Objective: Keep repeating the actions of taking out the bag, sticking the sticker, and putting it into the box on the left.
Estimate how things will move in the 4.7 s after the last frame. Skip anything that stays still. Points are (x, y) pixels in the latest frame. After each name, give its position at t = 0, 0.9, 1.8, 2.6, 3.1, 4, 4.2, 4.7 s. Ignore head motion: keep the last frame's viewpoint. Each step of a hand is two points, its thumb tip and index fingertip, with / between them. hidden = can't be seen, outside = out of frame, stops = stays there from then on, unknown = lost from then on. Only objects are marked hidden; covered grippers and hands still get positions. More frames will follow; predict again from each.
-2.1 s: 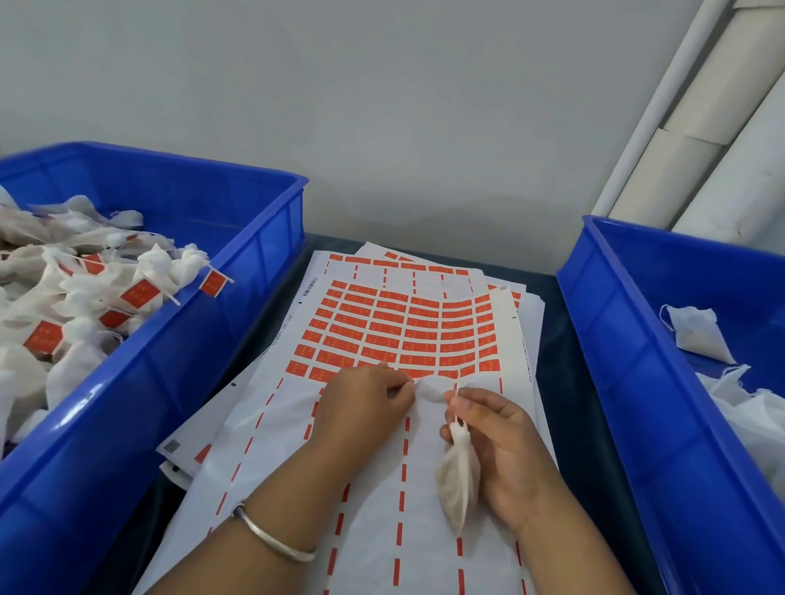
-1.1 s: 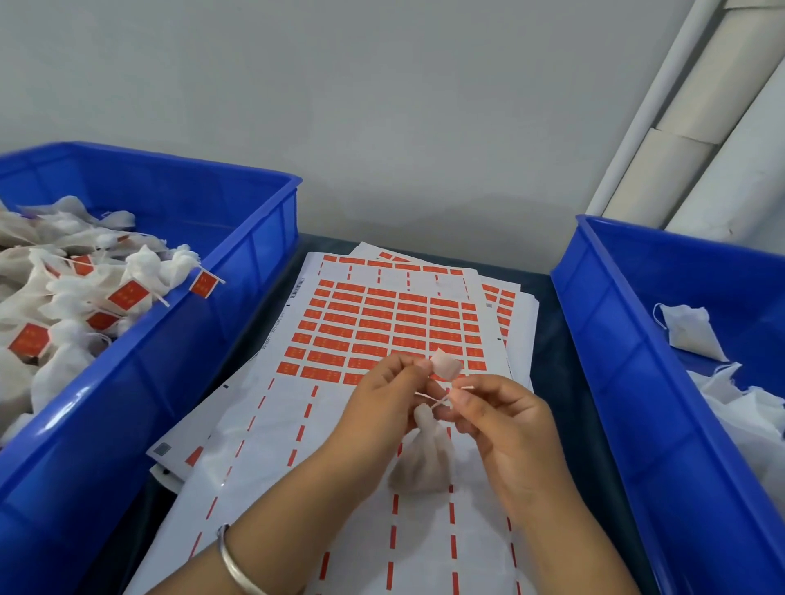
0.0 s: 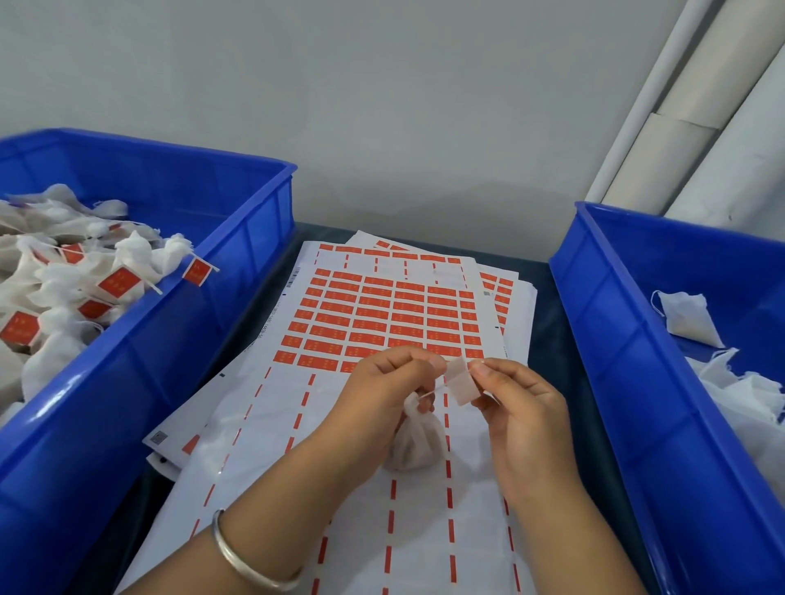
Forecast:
white drawstring tea bag: (416, 440) (412, 441) (405, 437) (285, 453) outside hidden hidden hidden
red sticker label: (461, 382) (458, 366) (438, 371) hidden hidden hidden hidden hidden
left hand: (440, 357)/(452, 374) (459, 370)/(454, 387) (450, 373)/(453, 364) (346, 317)/(344, 322) outside (192, 237)/(213, 253) (405, 404)/(431, 382) (480, 450)/(471, 400)
right hand: (470, 361)/(473, 349) (475, 359)/(464, 351) (466, 374)/(456, 347) (421, 394)/(420, 380) (416, 405)/(413, 385) (437, 448)/(426, 430) (761, 376)/(718, 369) (733, 435)/(754, 439)

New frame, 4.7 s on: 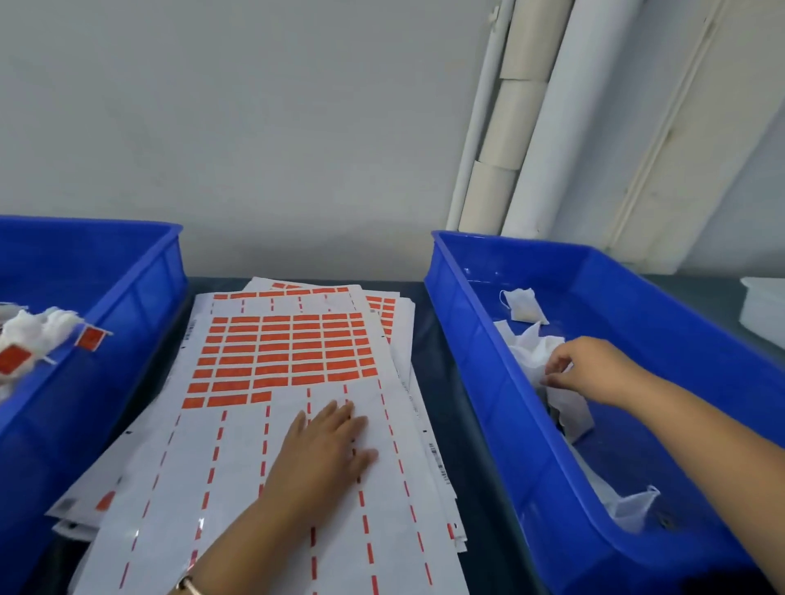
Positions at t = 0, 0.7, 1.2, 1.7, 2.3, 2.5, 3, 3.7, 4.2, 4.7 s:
white drawstring tea bag: (540, 358) (516, 286) (327, 366) (316, 374) (317, 381) (321, 374) (340, 395) (335, 434) (362, 390) (332, 401)
left hand: (377, 440)/(368, 403) (368, 434)/(368, 409) (316, 382)/(309, 385) (316, 388)/(312, 369) (316, 387)/(312, 382) (312, 386)/(310, 377) (318, 397)/(331, 403) (284, 377)/(296, 373) (306, 391)/(312, 404) (320, 397)/(316, 400)
right hand: (541, 381)/(552, 380) (527, 257)/(520, 272) (336, 332)/(342, 332) (313, 376)/(313, 372) (312, 393)/(315, 372) (300, 396)/(300, 382) (330, 384)/(329, 381) (304, 432)/(299, 423) (352, 364)/(348, 344) (312, 404)/(322, 416)

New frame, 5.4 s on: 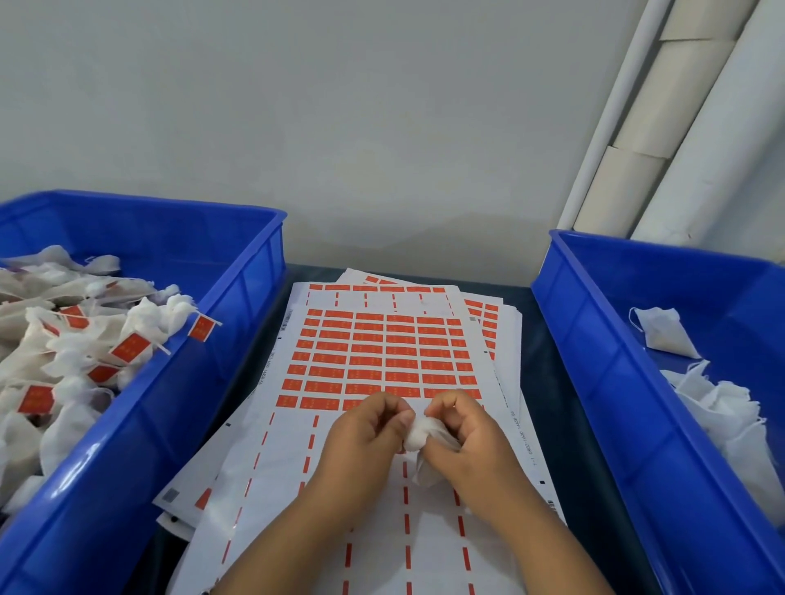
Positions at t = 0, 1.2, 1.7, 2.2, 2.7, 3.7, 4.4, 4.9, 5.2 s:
white drawstring tea bag: (428, 445) (434, 425) (434, 453) (441, 444) (441, 446) (413, 481) (423, 453) (417, 457) (417, 458)
left hand: (408, 407)/(417, 415) (425, 416)/(421, 414) (410, 404)/(417, 416) (428, 419)/(426, 405) (406, 413)/(405, 421) (405, 412)/(391, 397) (378, 413)/(349, 366) (372, 409)/(353, 380) (367, 404)/(354, 387)
right hand: (412, 435)/(420, 417) (419, 412)/(437, 399) (416, 424)/(418, 397) (421, 416)/(426, 392) (415, 409)/(427, 389) (400, 409)/(387, 422) (417, 385)/(413, 371) (410, 389)/(403, 378) (409, 392)/(402, 378)

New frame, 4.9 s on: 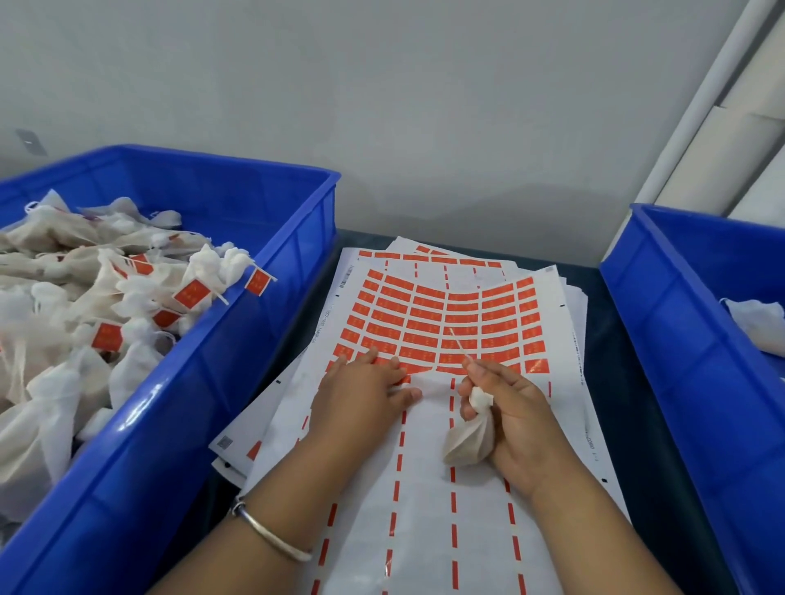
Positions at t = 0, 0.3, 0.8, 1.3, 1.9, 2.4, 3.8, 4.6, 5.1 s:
white drawstring tea bag: (470, 436) (470, 437) (469, 439) (468, 439) (442, 431) (427, 447) (422, 455) (416, 450) (415, 448)
red sticker label: (406, 369) (406, 368) (405, 368) (404, 367) (379, 327) (460, 356) (490, 395) (466, 381) (475, 380)
left hand: (420, 381)/(401, 351) (415, 376)/(402, 358) (418, 379)/(404, 356) (414, 372)/(405, 357) (390, 321)/(390, 335) (439, 355)/(454, 365) (491, 400)/(477, 382) (458, 375)/(458, 375) (446, 373)/(439, 376)
right hand: (467, 364)/(460, 352) (466, 368)/(459, 352) (462, 368)/(456, 355) (466, 369)/(456, 355) (448, 371)/(437, 364) (479, 368)/(469, 356) (480, 361)/(474, 352) (442, 382)/(463, 350) (461, 376)/(462, 355)

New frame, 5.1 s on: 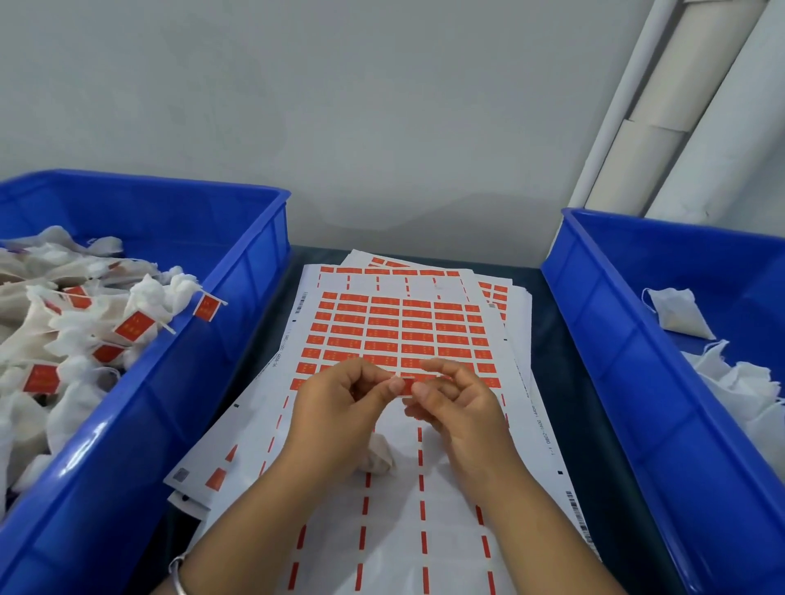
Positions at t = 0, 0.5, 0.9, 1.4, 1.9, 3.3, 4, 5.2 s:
white drawstring tea bag: (377, 455) (314, 402) outside outside hidden hidden hidden hidden
red sticker label: (407, 385) (316, 266) outside (45, 298) hidden hidden hidden hidden
white drawstring tea bag: hidden hidden hidden hidden hidden (514, 272) (417, 373) (413, 418)
left hand: (402, 380)/(395, 383) (312, 260)/(309, 270) outside (18, 270)/(25, 285) (340, 353)/(359, 345) (418, 375)/(420, 363) (416, 385)/(416, 387) (337, 355)/(350, 371)
right hand: (415, 381)/(416, 361) (378, 407)/(372, 406) (374, 423)/(366, 419) (348, 446)/(341, 434) (518, 370)/(492, 377) (549, 222)/(541, 233) (405, 371)/(409, 367) (388, 391)/(389, 395)

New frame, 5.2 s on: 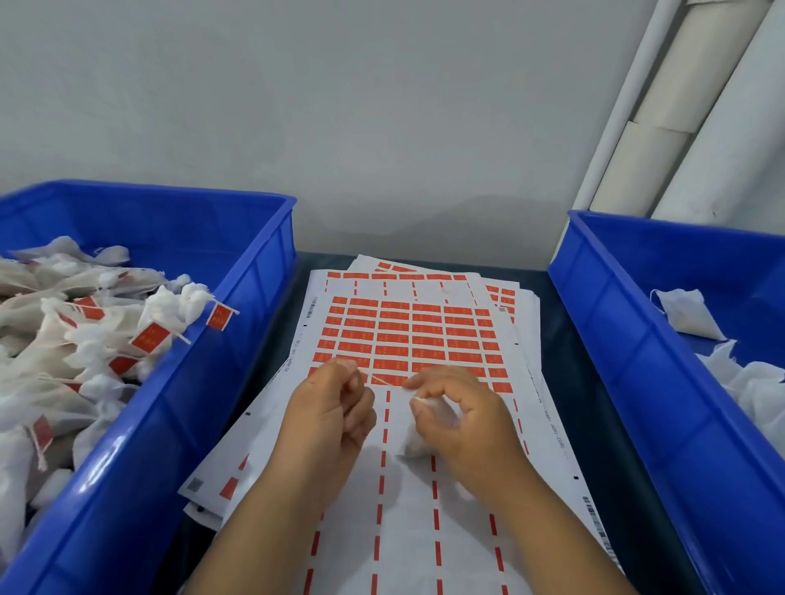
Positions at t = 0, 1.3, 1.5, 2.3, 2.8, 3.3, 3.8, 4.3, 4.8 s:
white drawstring tea bag: (428, 426) (437, 408) (423, 432) (419, 427) (428, 414) (439, 422) (434, 431) (428, 428) (427, 426)
left hand: (349, 363)/(363, 380) (414, 397)/(424, 399) (407, 393)/(419, 402) (397, 400)/(411, 409) (404, 405)/(416, 412) (423, 401)/(422, 404) (428, 412)/(423, 391) (409, 420)/(401, 420) (416, 405)/(410, 398)
right hand: (402, 399)/(403, 403) (406, 407)/(413, 403) (394, 434)/(394, 431) (393, 413)/(406, 408) (413, 385)/(409, 389) (432, 379)/(417, 403) (422, 388)/(408, 377) (415, 393)/(401, 396) (414, 388)/(407, 381)

